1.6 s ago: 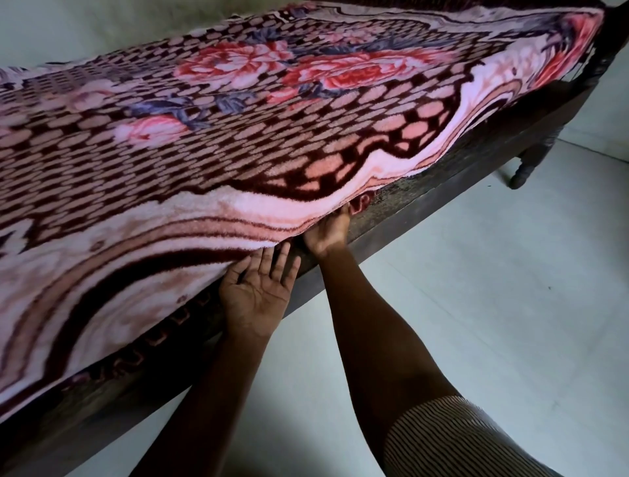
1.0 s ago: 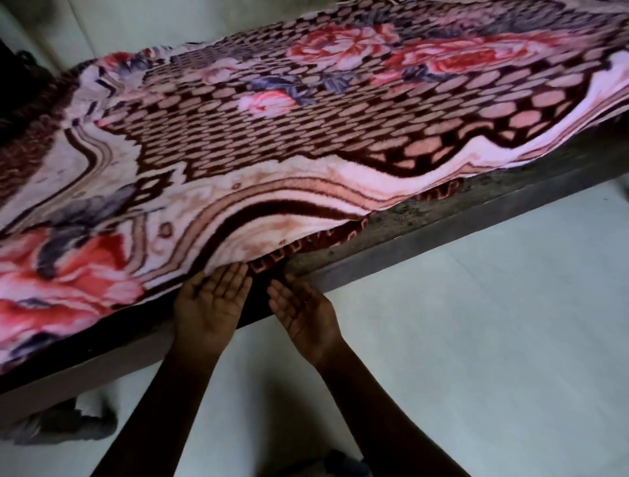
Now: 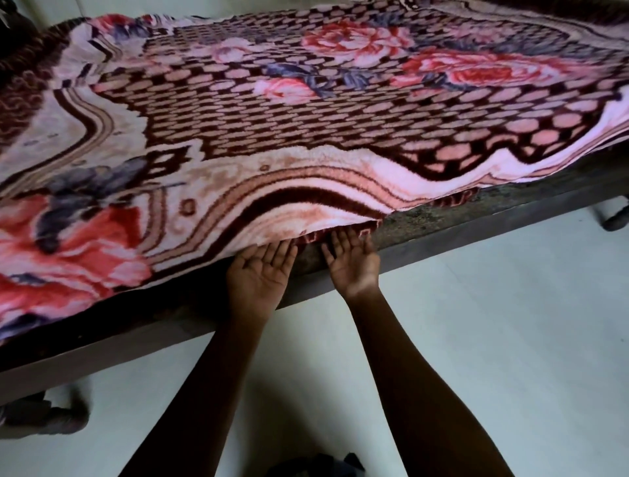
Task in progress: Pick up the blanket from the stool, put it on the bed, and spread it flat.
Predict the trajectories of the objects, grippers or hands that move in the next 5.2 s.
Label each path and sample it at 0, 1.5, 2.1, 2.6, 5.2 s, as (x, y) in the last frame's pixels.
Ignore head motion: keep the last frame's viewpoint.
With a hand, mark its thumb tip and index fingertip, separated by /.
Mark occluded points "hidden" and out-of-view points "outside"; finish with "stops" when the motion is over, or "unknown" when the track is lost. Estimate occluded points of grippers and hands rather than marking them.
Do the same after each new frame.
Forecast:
pink and maroon floral blanket: (290, 123) (316, 120) stops
left hand: (267, 245)/(282, 236) (389, 203)/(413, 199) (294, 183)/(308, 158) (294, 182)/(301, 169) unknown
right hand: (361, 233)/(339, 221) (434, 217)/(424, 204) (308, 152)/(307, 138) (309, 158)/(311, 153) unknown

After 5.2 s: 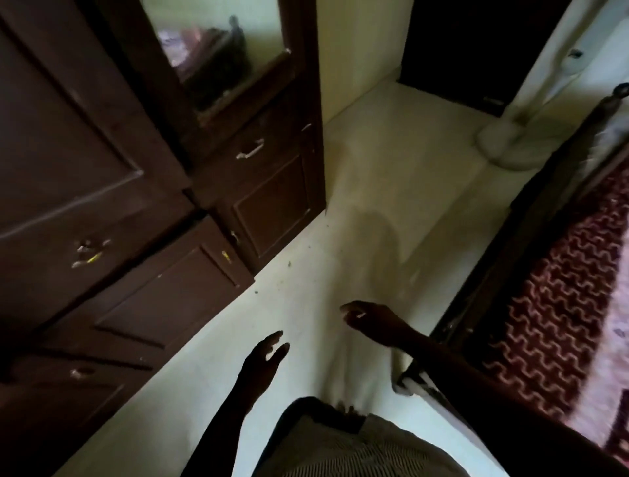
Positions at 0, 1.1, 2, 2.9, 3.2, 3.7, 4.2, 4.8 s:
pink and maroon floral blanket: (580, 325) (580, 325) outside outside outside outside outside outside
left hand: (289, 351)/(286, 335) (526, 242)/(542, 250) (550, 254)/(527, 253) (599, 172)/(621, 180) (600, 168)/(620, 179) (608, 155)/(583, 164) (589, 155)/(583, 166) outside
right hand: (344, 316)/(339, 308) (500, 303)/(522, 313) (493, 302)/(491, 307) (591, 199)/(593, 205) (595, 195)/(605, 202) (576, 185)/(577, 195) (584, 181)/(576, 188) (615, 135)/(628, 146)

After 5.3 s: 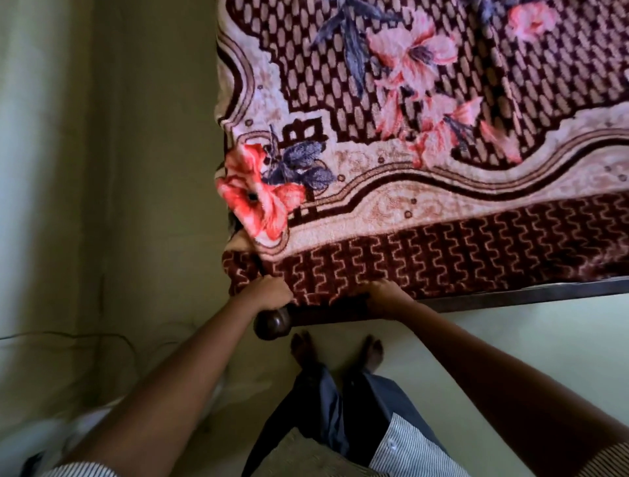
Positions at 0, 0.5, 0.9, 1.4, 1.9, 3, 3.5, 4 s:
pink and maroon floral blanket: (423, 133) (419, 143) (419, 142) (431, 120) (370, 60) stops
left hand: (289, 290)/(286, 295) (328, 289)/(309, 292) (320, 293)/(313, 314) (324, 294)/(318, 293) (214, 372)/(205, 364) (96, 172)/(104, 168) (177, 97)/(192, 92) (162, 166)/(191, 169)
right hand: (362, 297)/(347, 288) (356, 300)/(353, 294) (379, 293)/(373, 293) (374, 299)/(369, 294) (292, 306)/(286, 300) (165, 165)/(170, 163) (217, 126)/(221, 126) (184, 214)/(195, 218)

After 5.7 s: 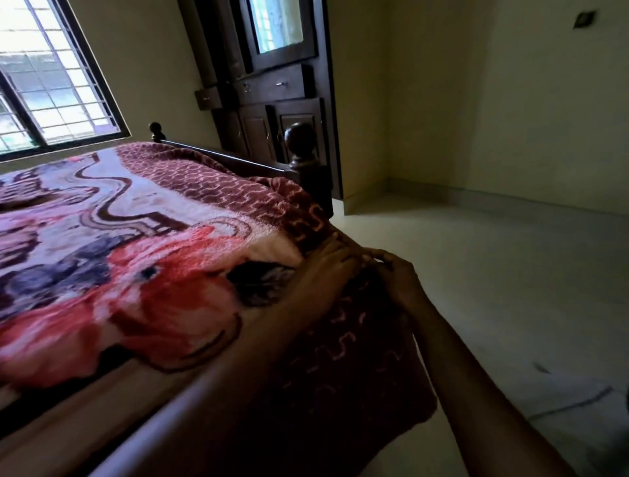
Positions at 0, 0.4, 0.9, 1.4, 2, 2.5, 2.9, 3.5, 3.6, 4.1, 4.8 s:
pink and maroon floral blanket: (167, 285) (169, 257) (173, 254) (161, 282) (159, 312) (173, 325) (180, 337) (168, 331) (163, 335) (166, 338) (163, 332)
left hand: (363, 267)/(364, 262) (330, 250)/(332, 247) (370, 253)/(379, 235) (366, 292)/(373, 276) (304, 438)/(314, 431) (335, 412)/(352, 424) (356, 407)/(341, 412) (357, 426)/(354, 418) (348, 420)/(350, 424) (352, 403)/(345, 402) (352, 412)/(343, 401)
right hand: (367, 255)/(360, 249) (328, 264)/(339, 237) (369, 252)/(359, 255) (362, 330)/(361, 311) (337, 365)/(348, 343) (360, 379)/(352, 383) (372, 393)/(377, 396) (348, 397)/(350, 397) (349, 399)/(352, 391) (364, 388)/(358, 380) (339, 400)/(347, 384)

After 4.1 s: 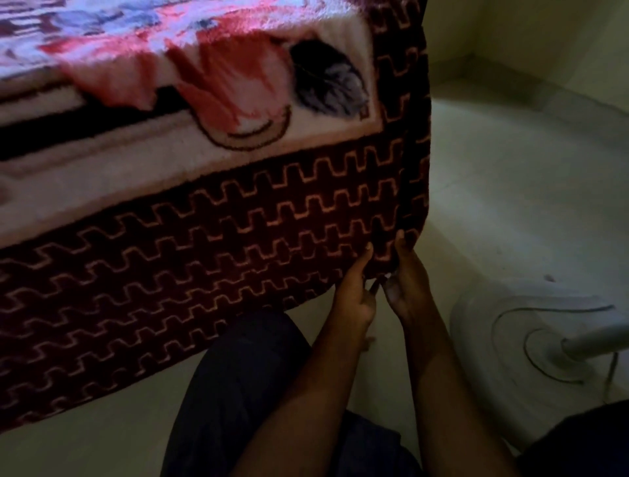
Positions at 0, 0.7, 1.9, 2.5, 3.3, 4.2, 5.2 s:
pink and maroon floral blanket: (201, 167) (202, 158) (194, 156) (150, 122) (147, 119) (134, 85) (149, 87)
left hand: (378, 240)/(365, 246) (382, 238)/(365, 243) (344, 249)/(361, 264) (267, 160)/(287, 150) (244, 149)/(274, 144) (242, 147)/(258, 121) (274, 177)/(285, 154)
right hand: (392, 231)/(384, 230) (365, 236)/(374, 228) (353, 216)/(361, 223) (348, 199)/(365, 213) (358, 210)/(360, 209) (367, 148)/(359, 134) (382, 173)/(381, 158)

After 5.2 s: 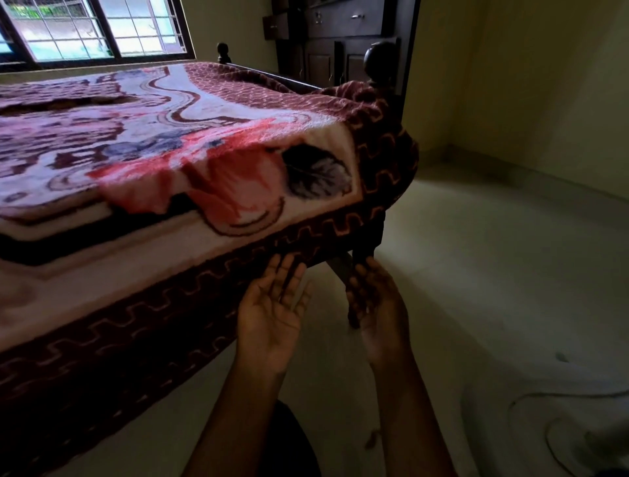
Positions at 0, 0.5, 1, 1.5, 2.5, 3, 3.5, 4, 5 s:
pink and maroon floral blanket: (177, 211) (170, 203) (181, 201) (204, 192) (178, 195) (182, 195) (182, 195) (215, 138) (218, 138)
left hand: (274, 271)/(284, 250) (291, 248)/(304, 233) (284, 238)/(301, 225) (279, 257)/(291, 235) (207, 256)/(243, 232) (230, 295)/(247, 266) (306, 258)/(317, 237) (364, 188)/(388, 158) (359, 196)/(377, 171)
right hand: (370, 264)/(369, 251) (364, 186)/(391, 181) (393, 198)/(368, 193) (388, 229)/(372, 219) (319, 223)/(298, 213) (333, 277)/(315, 259) (389, 212)/(388, 199) (390, 157)/(387, 149) (390, 172)/(386, 161)

